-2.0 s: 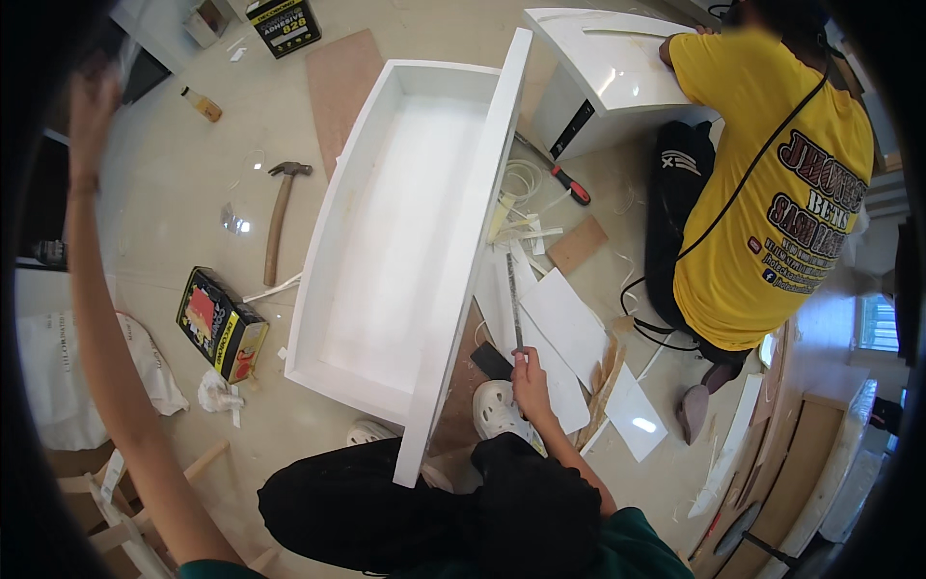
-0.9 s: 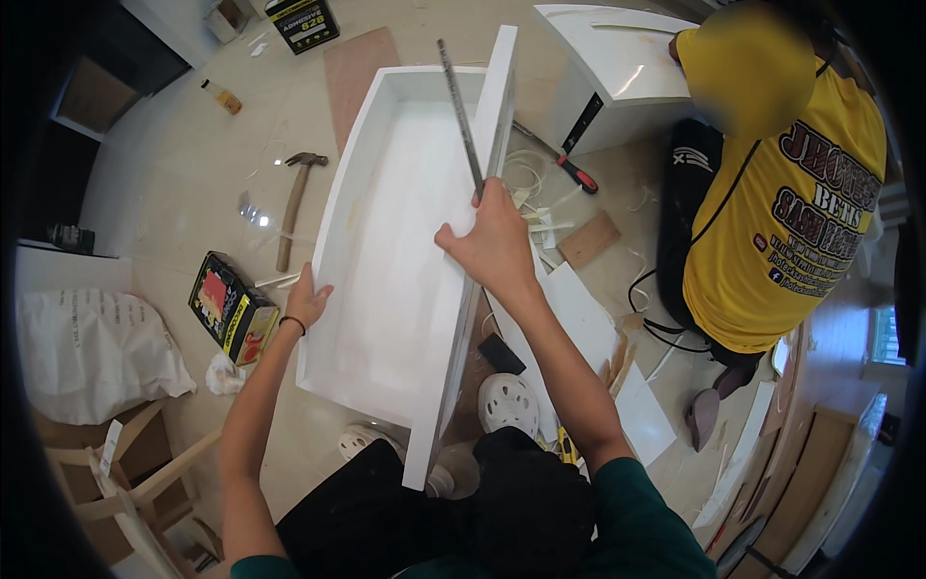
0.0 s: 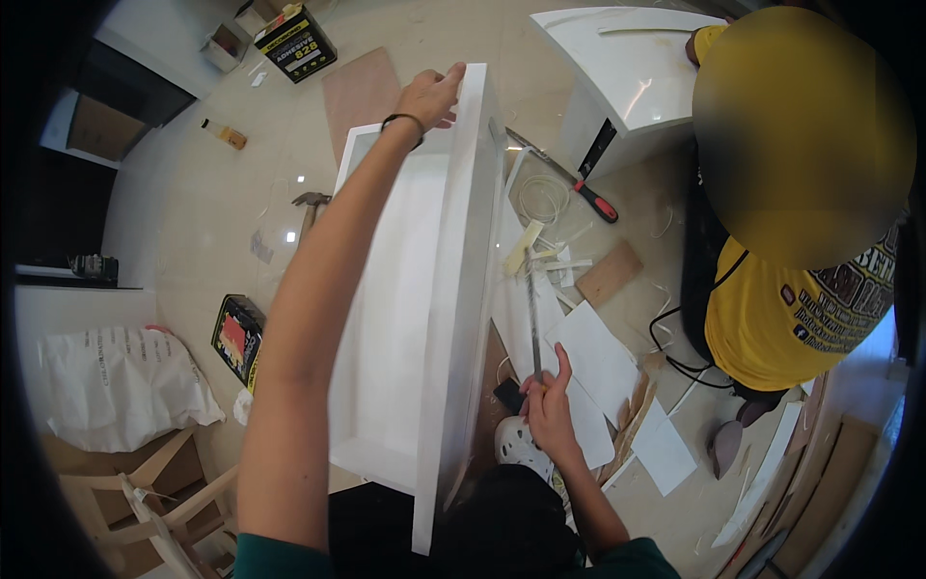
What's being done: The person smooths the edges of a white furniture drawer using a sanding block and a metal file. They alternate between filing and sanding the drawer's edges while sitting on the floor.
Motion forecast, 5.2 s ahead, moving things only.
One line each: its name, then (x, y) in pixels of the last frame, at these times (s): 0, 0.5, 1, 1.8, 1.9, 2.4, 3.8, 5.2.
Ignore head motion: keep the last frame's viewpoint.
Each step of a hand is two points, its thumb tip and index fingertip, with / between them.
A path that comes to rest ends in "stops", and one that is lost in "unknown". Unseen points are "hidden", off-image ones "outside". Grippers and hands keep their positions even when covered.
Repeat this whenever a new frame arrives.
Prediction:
white wooden drawer: (412, 297) (433, 289) (438, 288) (443, 288) (440, 285) (444, 287) (395, 300) (394, 319)
metal file with black and yellow handle: (535, 340) (562, 377) (545, 236) (524, 151) (537, 145) (521, 147) (570, 356) (571, 358)
left hand: (466, 64)/(449, 85) (497, 78)/(471, 89) (484, 78)/(486, 70) (481, 82)/(481, 72) (480, 80)/(473, 69) (481, 78)/(480, 86) (512, 324)/(442, 248) (354, 437)/(336, 407)
right hand: (537, 380)/(528, 367) (569, 403)/(547, 385) (547, 218)/(535, 247) (528, 130)/(521, 145) (519, 131)/(516, 144) (522, 129)/(519, 143) (554, 380)/(555, 358) (563, 372)/(567, 349)

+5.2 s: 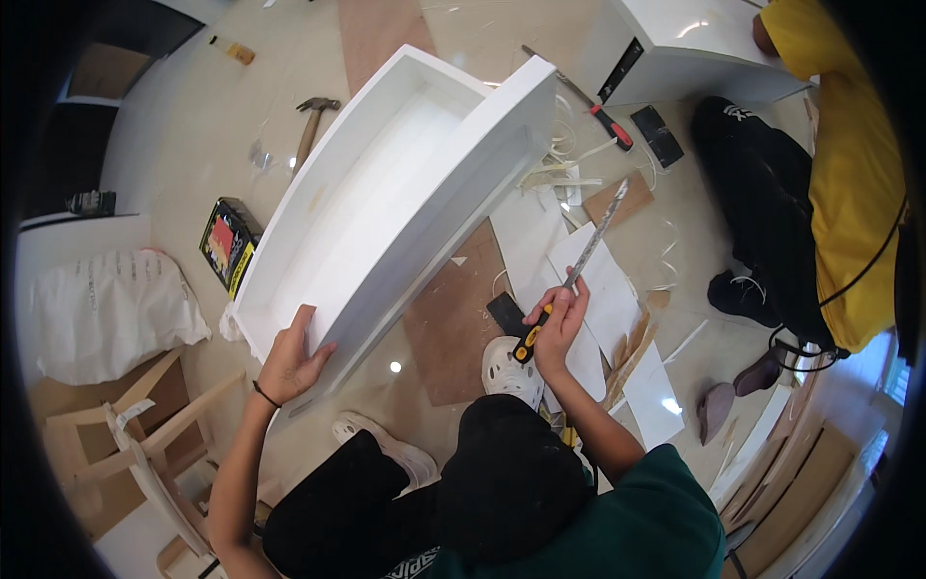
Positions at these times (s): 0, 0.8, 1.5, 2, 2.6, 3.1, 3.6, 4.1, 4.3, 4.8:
white wooden drawer: (383, 217) (356, 217) (347, 235) (336, 238) (338, 248) (340, 235) (347, 220) (353, 217) (360, 213) (364, 212)
metal file with black and yellow handle: (572, 278) (440, 262) (437, 254) (449, 220) (445, 240) (457, 189) (497, 157) (486, 201) (513, 142) (533, 141)
left hand: (331, 345)/(313, 311) (398, 262)/(394, 203) (412, 271)/(420, 205) (412, 267)/(423, 199) (410, 264)/(421, 200) (419, 256)/(421, 196) (435, 216)/(425, 194) (446, 189)/(418, 195) (457, 188)/(423, 191) (473, 188)/(445, 165)
right hand: (562, 290)/(568, 268) (456, 308)/(461, 300) (450, 303)/(463, 307) (454, 273)/(471, 282) (456, 292)/(472, 298) (467, 236)/(484, 248) (503, 206)/(519, 215) (497, 251)/(509, 259) (523, 185)/(533, 197) (542, 193)/(556, 207)

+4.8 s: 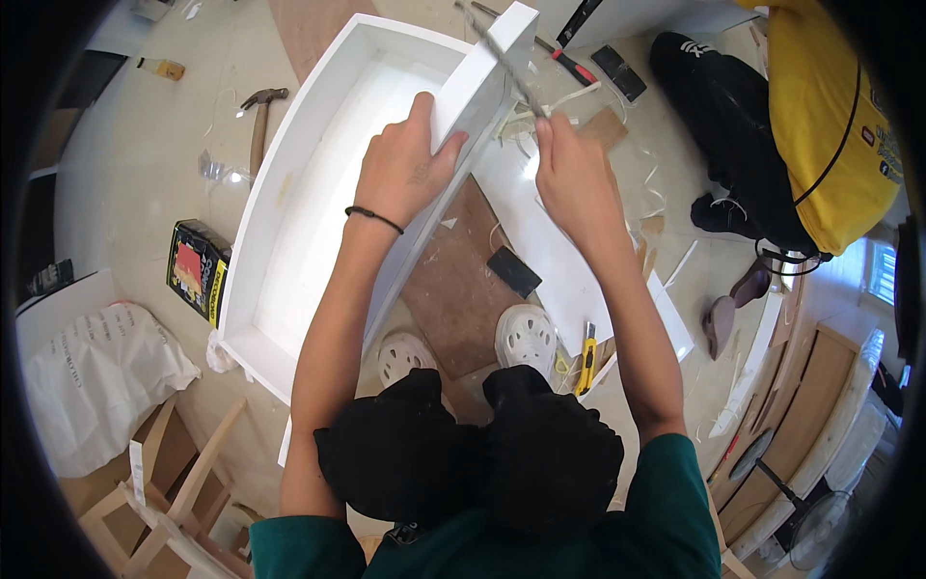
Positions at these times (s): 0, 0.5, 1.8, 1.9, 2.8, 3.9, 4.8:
white wooden drawer: (347, 188) (347, 190) (353, 214) (347, 214) stops
metal file with black and yellow handle: (519, 84) (506, 97) (524, 34) (527, 47) (518, 91) (527, 113) (520, 76)
left hand: (464, 140)/(427, 122) (466, 135)/(429, 125) (499, 110)/(467, 102) (493, 109)/(464, 101) (491, 116)/(463, 108) (492, 108)/(457, 101) (487, 109)/(452, 103)
right hand: (538, 134)/(551, 146) (524, 139)/(538, 151) (537, 76)/(552, 90) (547, 78)/(558, 88) (536, 144)/(549, 157) (539, 176)/(558, 179) (529, 109)/(556, 133)

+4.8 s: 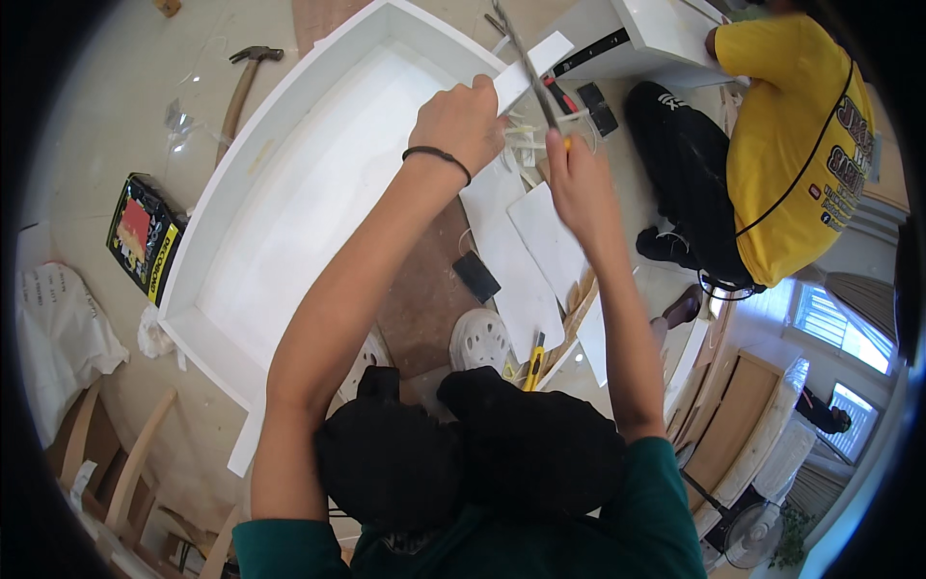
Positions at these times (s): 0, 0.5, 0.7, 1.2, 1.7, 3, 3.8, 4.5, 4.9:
white wooden drawer: (336, 188) (331, 195) (333, 200) (332, 201) (332, 198) (362, 168) (357, 151) (358, 159) (357, 160)
metal file with black and yellow handle: (543, 98) (535, 122) (547, 93) (542, 114) (544, 88) (573, 154) (518, 139) (521, 92) (527, 86)
left hand: (504, 120)/(472, 106) (509, 122)/(482, 107) (509, 120)/(481, 105) (513, 121)/(487, 106) (503, 123)/(484, 109) (502, 90)/(510, 73) (480, 106)/(460, 77) (491, 128)/(463, 104) (488, 128)/(466, 106)
right hand: (546, 129)/(556, 156) (548, 154)/(559, 178) (551, 127)/(563, 155) (550, 156)/(563, 186) (549, 118)/(560, 152) (561, 201)/(551, 210) (533, 192)/(535, 203) (533, 125)/(533, 143) (535, 115)/(533, 132)

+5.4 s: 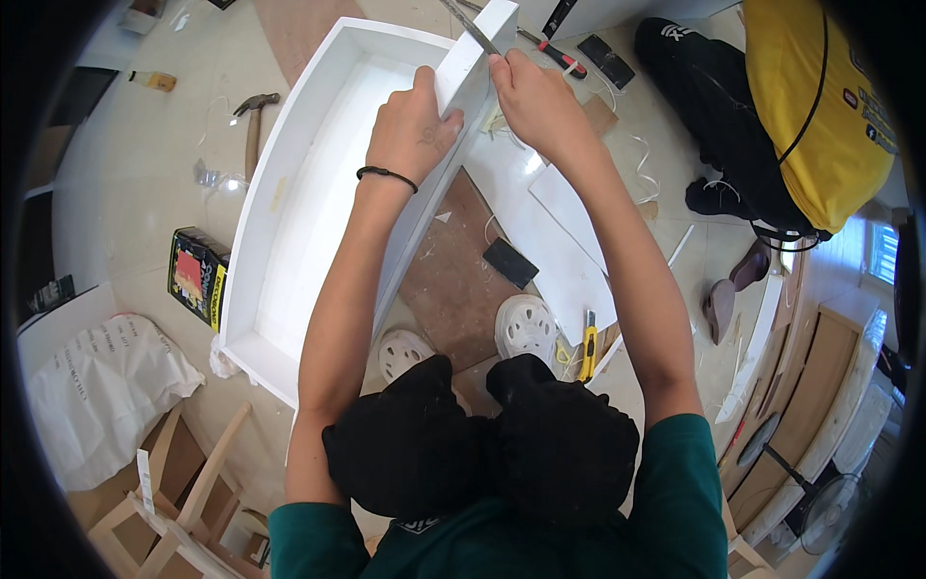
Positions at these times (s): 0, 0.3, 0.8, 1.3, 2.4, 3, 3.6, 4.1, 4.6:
white wooden drawer: (344, 185) (345, 184) (340, 189) (337, 196) (337, 202) (333, 207) (343, 194) (374, 212) (369, 209)
metal file with black and yellow handle: (480, 38) (484, 54) (485, 54) (493, 89) (486, 42) (490, 89) (578, 80) (525, 118) (487, 70)
left hand: (456, 116)/(429, 100) (458, 118)/(433, 102) (453, 118)/(427, 100) (457, 116)/(427, 98) (465, 113)/(437, 96) (460, 122)/(431, 105) (464, 79)/(451, 50) (469, 98)/(428, 77) (472, 84)/(432, 77)
right hand: (494, 64)/(508, 81) (503, 81)/(516, 101) (503, 88)/(518, 108) (517, 123)/(531, 146) (505, 69)/(525, 92) (515, 119)/(532, 141) (564, 122)/(566, 130) (541, 173)/(546, 167) (500, 101)/(518, 115)

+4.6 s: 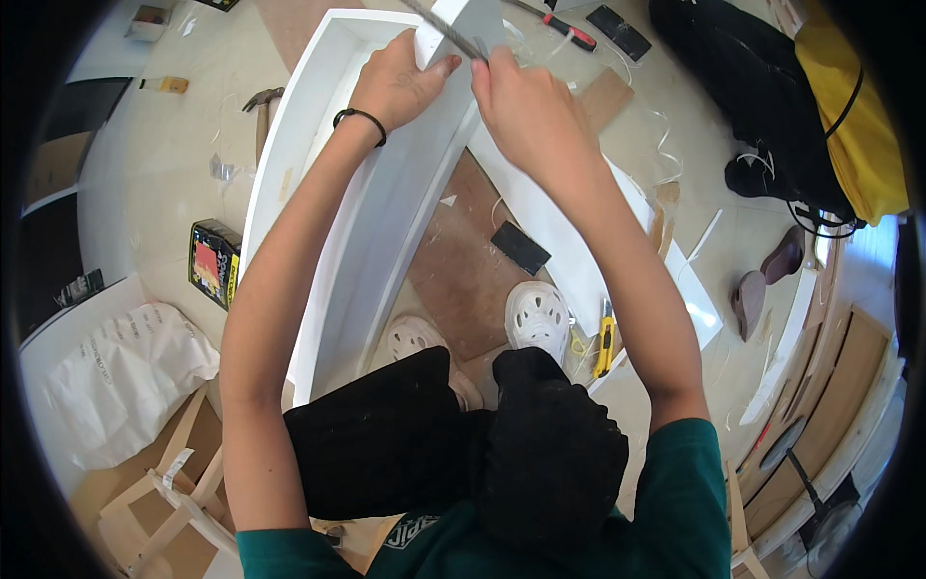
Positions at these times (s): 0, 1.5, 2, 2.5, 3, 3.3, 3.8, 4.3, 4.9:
metal file with black and yellow handle: (463, 43) (468, 63) (473, 39) (470, 63) (470, 53) (465, 58) (467, 42) (506, 5) (489, 59)
left hand: (457, 60)/(420, 57) (444, 67)/(410, 49) (447, 67)/(416, 50) (452, 71)/(418, 66) (453, 70)/(420, 66) (447, 68)/(412, 52) (451, 66)/(418, 57) (451, 57)/(416, 20) (453, 56)/(417, 52)
right hand: (479, 74)/(504, 87) (474, 76)/(498, 89) (476, 59)/(500, 74) (480, 78)/(504, 96) (481, 84)/(501, 101) (474, 87)/(496, 104) (471, 69)/(496, 87) (509, 27)/(518, 49) (517, 109)/(528, 125)

